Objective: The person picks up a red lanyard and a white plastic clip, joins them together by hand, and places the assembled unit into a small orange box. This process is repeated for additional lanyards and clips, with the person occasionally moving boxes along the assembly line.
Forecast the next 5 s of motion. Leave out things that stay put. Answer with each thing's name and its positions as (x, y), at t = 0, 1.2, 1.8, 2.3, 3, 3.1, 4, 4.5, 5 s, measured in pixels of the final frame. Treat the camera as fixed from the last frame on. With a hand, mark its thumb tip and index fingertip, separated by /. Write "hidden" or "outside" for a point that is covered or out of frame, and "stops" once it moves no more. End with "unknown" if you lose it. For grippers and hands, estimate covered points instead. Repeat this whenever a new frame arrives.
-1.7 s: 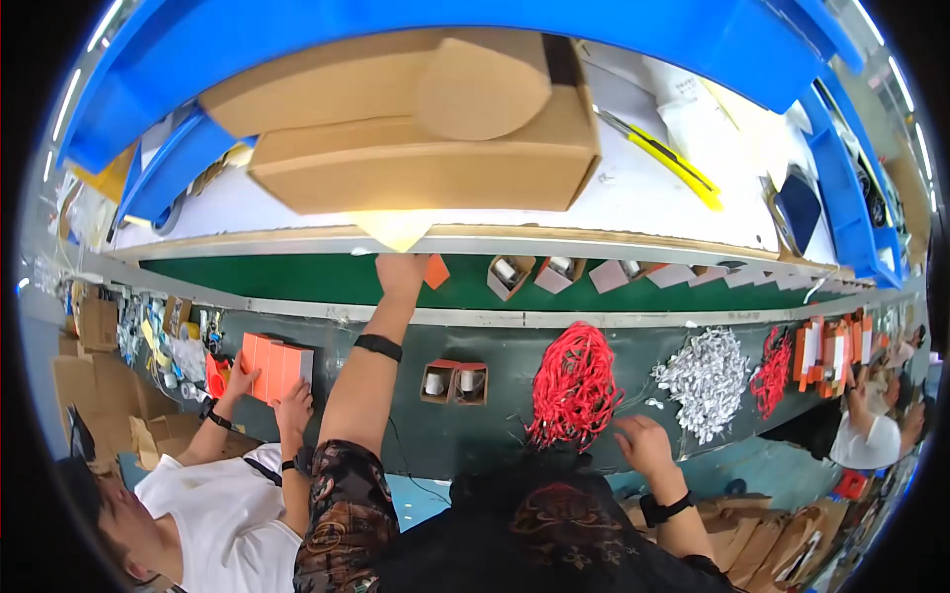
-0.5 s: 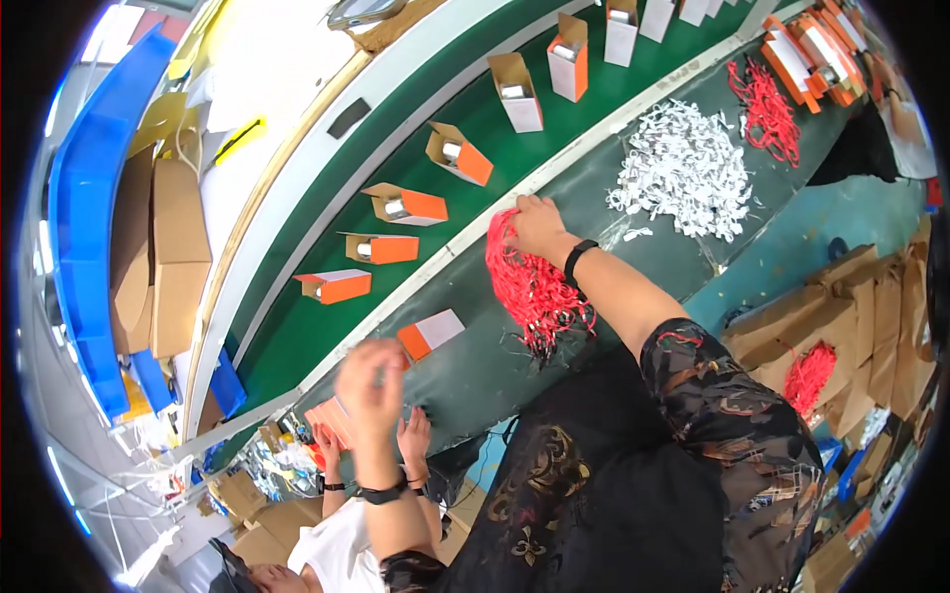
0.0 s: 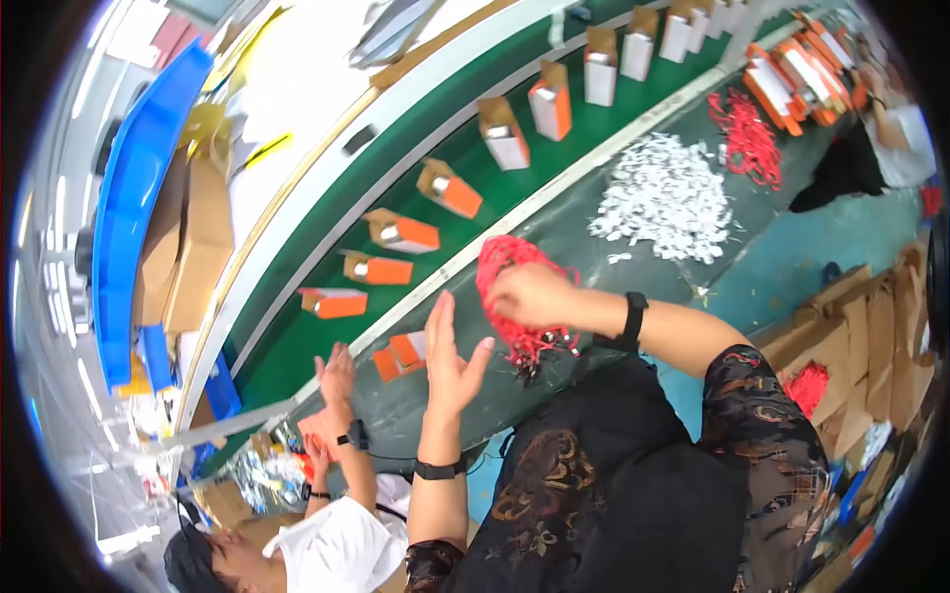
red lanyard: (493, 304) (487, 359) (503, 362) (484, 366) (429, 365) (412, 369) hidden hidden hidden
white plastic clip: hidden hidden (501, 391) (474, 326) (427, 361) (402, 368) hidden hidden hidden
left hand: (481, 346)/(457, 306) (409, 321)/(434, 324) (491, 342)/(516, 332) (468, 368)/(475, 365) (429, 372)/(436, 364) (409, 377)/(415, 367) (335, 298)/(337, 290) (326, 324)/(329, 310) (339, 328)/(337, 319)
right hand: (499, 306)/(494, 304) (506, 353)/(505, 342) (518, 383)/(516, 369) (505, 346)/(486, 342) (439, 368)/(430, 362) (434, 379)/(416, 374) (595, 302)/(586, 290) (553, 277)/(550, 270) (515, 267)/(514, 266)

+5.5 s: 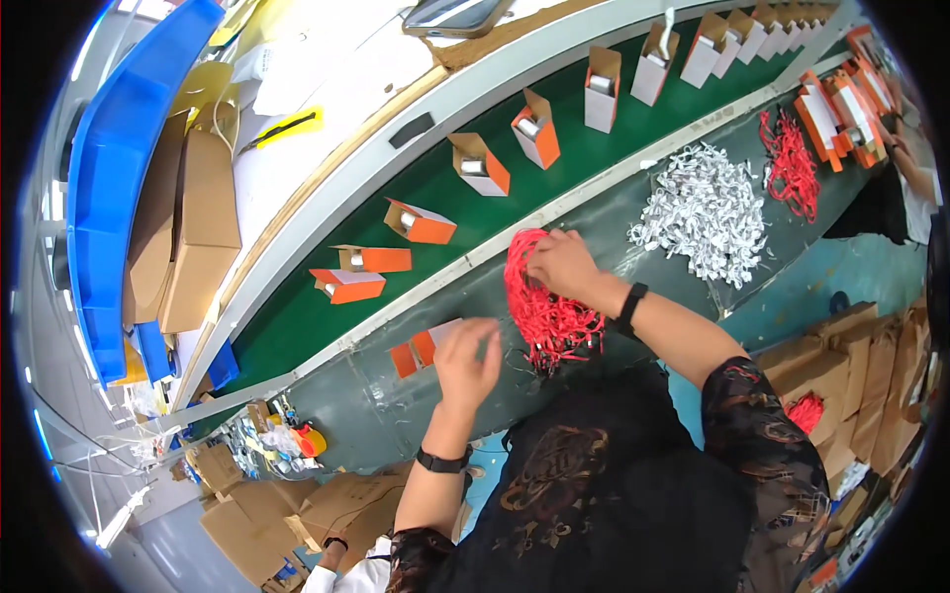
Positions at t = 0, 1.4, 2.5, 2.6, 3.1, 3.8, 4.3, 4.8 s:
red lanyard: hidden (467, 380) (533, 369) (537, 372) (548, 392) (417, 397) (372, 359) (368, 346)
white plastic clip: hidden hidden (529, 382) (534, 385) (516, 379) (412, 362) (365, 357) (362, 348)
left hand: (499, 338)/(494, 324) (417, 397)/(437, 400) (506, 355)/(523, 340) (510, 357)/(527, 347) (541, 374)/(571, 363) (432, 394)/(425, 390) (391, 377)/(384, 374) (371, 352)/(366, 343)
right hand: (538, 273)/(538, 270) (663, 226)/(660, 217) (546, 390)/(548, 385) (554, 392)/(555, 387) (545, 396)/(543, 397) (434, 372)/(436, 369) (383, 357)/(384, 354) (391, 368)/(375, 366)

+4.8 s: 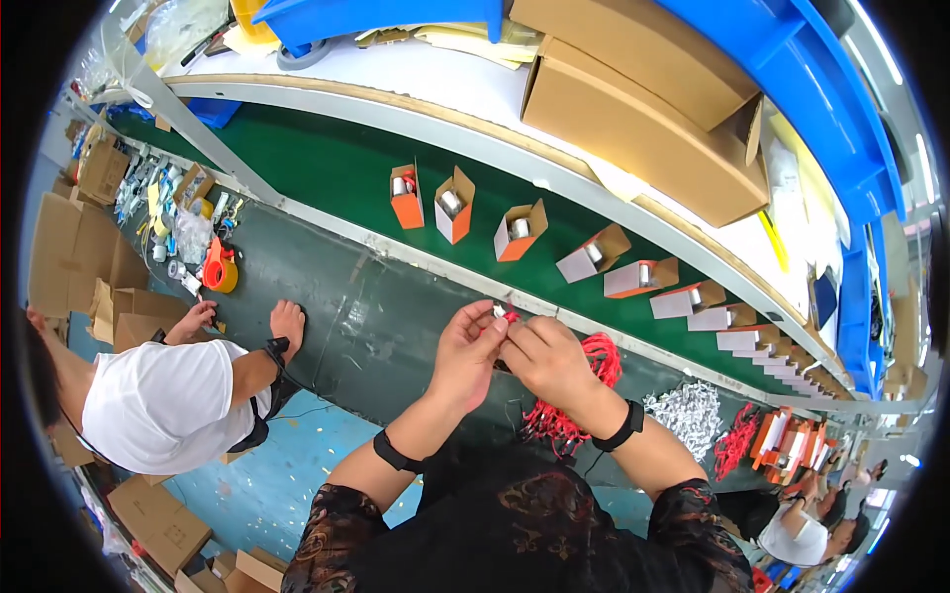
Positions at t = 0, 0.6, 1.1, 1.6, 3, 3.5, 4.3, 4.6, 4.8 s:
red lanyard: (509, 317) (436, 180) hidden hidden hidden hidden hidden hidden hidden
white plastic clip: (499, 311) (425, 176) hidden hidden hidden hidden hidden hidden hidden
red lanyard: hidden hidden hidden hidden (687, 464) (687, 487) (654, 447) (639, 472) (662, 463)
white plastic clip: hidden hidden hidden hidden hidden (662, 417) (633, 486) (657, 485) (686, 470)
left hand: (497, 321)/(493, 306) (430, 179)/(421, 174) (437, 182)/(428, 179) (488, 277)/(488, 269) (707, 474)/(702, 469) (692, 490)/(685, 482) (667, 400)/(662, 407) (634, 448)/(640, 455) (649, 453)/(656, 462)
right hand: (517, 357)/(512, 344) (603, 398)/(606, 389) (613, 438)/(617, 429) (600, 444)/(601, 441) (629, 398)/(632, 392) (672, 409)/(666, 406) (648, 478)/(644, 469) (660, 489)/(665, 484) (680, 483)/(693, 482)

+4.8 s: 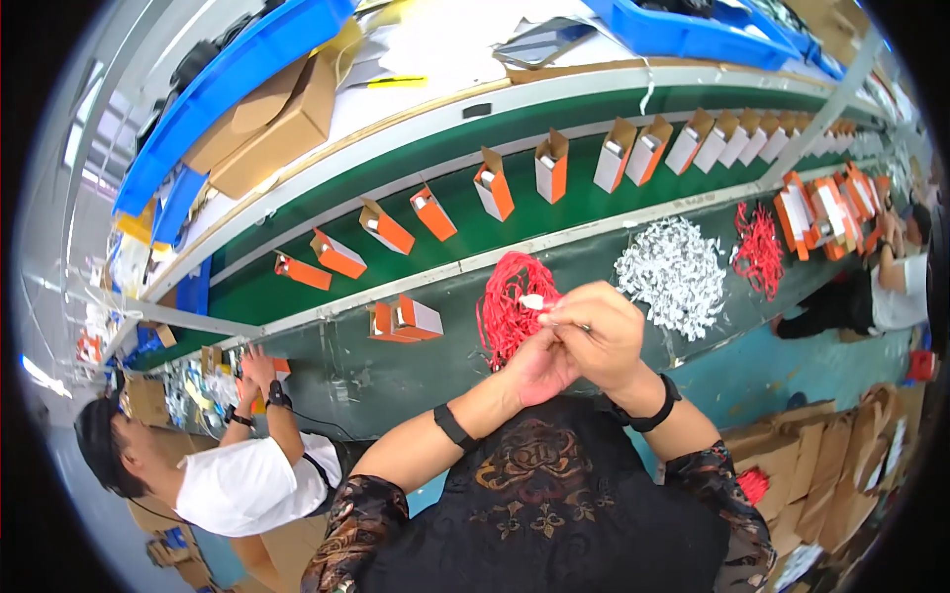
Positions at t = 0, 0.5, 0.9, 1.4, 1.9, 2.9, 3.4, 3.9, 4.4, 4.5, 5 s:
red lanyard: (549, 316) (518, 357) (473, 339) (416, 329) hidden hidden hidden hidden hidden hidden hidden
white plastic clip: (533, 302) (540, 405) (469, 361) (409, 319) (356, 299) hidden hidden hidden hidden hidden hidden
red lanyard: hidden hidden hidden hidden hidden hidden hidden (477, 301) (488, 296) (488, 296) (471, 336)
left hand: (561, 318)/(585, 322) (492, 320)/(486, 321) (455, 339)/(451, 338) (416, 334)/(408, 328) (355, 304)/(351, 305) (303, 266)/(299, 259) (293, 256)/(292, 253) (387, 323)/(384, 308) (476, 332)/(479, 327) (446, 331)/(451, 330) (416, 385)/(406, 378)
right hand: (554, 321)/(553, 309) (555, 388)/(557, 377) (517, 334)/(509, 333) (437, 344)/(426, 337) (380, 335)/(354, 335) (531, 322)/(523, 311) (517, 306)/(521, 303) (478, 303)/(484, 305) (526, 269)/(525, 280) (569, 278)/(564, 286) (599, 310)/(607, 295)

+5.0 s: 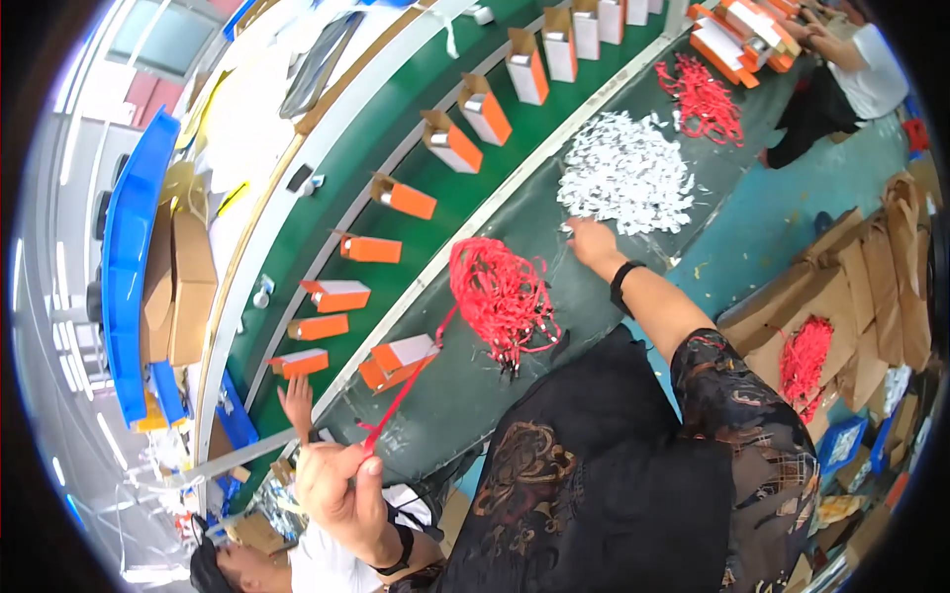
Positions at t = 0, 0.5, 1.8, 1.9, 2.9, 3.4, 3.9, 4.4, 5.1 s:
red lanyard: (407, 385) (475, 412) (481, 304) (483, 296) (501, 310) (495, 378) (457, 361) (449, 358) (387, 398)
white plastic clip: (567, 228) (563, 232) (415, 363) (417, 356) (473, 334) (514, 409) (430, 335) (410, 371) (387, 411)
left hand: (380, 452)/(368, 451) (439, 444)/(434, 434) (512, 327)/(524, 316) (524, 330)/(536, 321) (547, 348)/(510, 279) (502, 357)/(461, 327) (462, 368)/(486, 366) (440, 361)/(444, 348) (399, 405)/(374, 397)
right hand: (572, 247)/(572, 228) (565, 236)/(564, 228) (422, 358)/(421, 354) (425, 350)/(424, 346) (480, 313)/(481, 314) (500, 392)/(508, 394) (456, 341)/(442, 336) (466, 362)/(454, 364) (382, 396)/(375, 396)

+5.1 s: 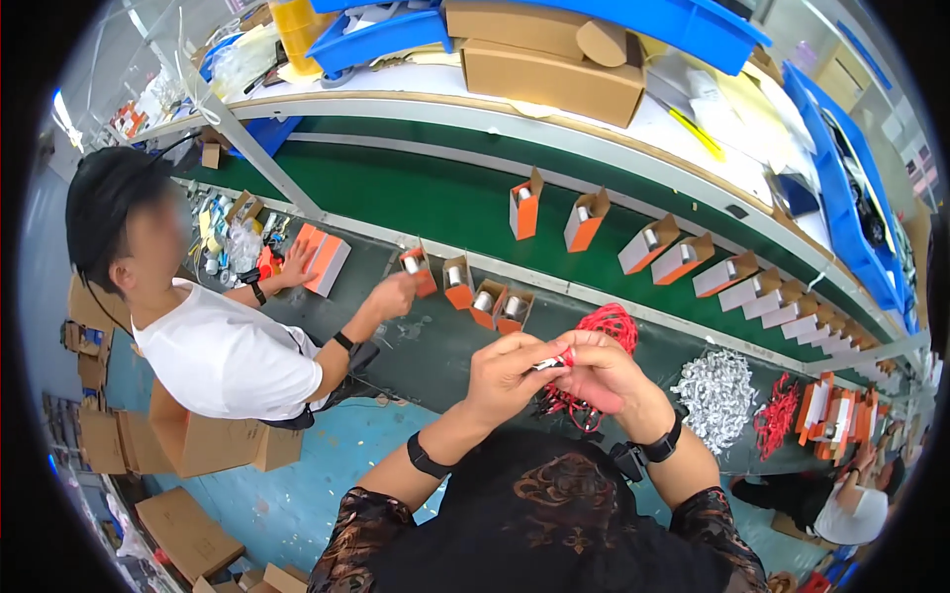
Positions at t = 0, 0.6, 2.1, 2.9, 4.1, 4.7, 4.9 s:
red lanyard: hidden hidden (628, 327) (671, 376) (715, 364) (612, 379) (635, 390)
left hand: (559, 371)/(561, 345) (491, 186)/(487, 185) (589, 342)/(599, 324) (669, 363)/(672, 369) (668, 376)/(664, 391) (614, 374)/(604, 374) (637, 389)/(627, 387)
right hand: (565, 352)/(555, 343) (624, 395)/(628, 388) (636, 368)/(642, 379) (710, 402)/(717, 397) (759, 340)/(751, 342) (683, 385)/(683, 381) (686, 379)/(687, 370)

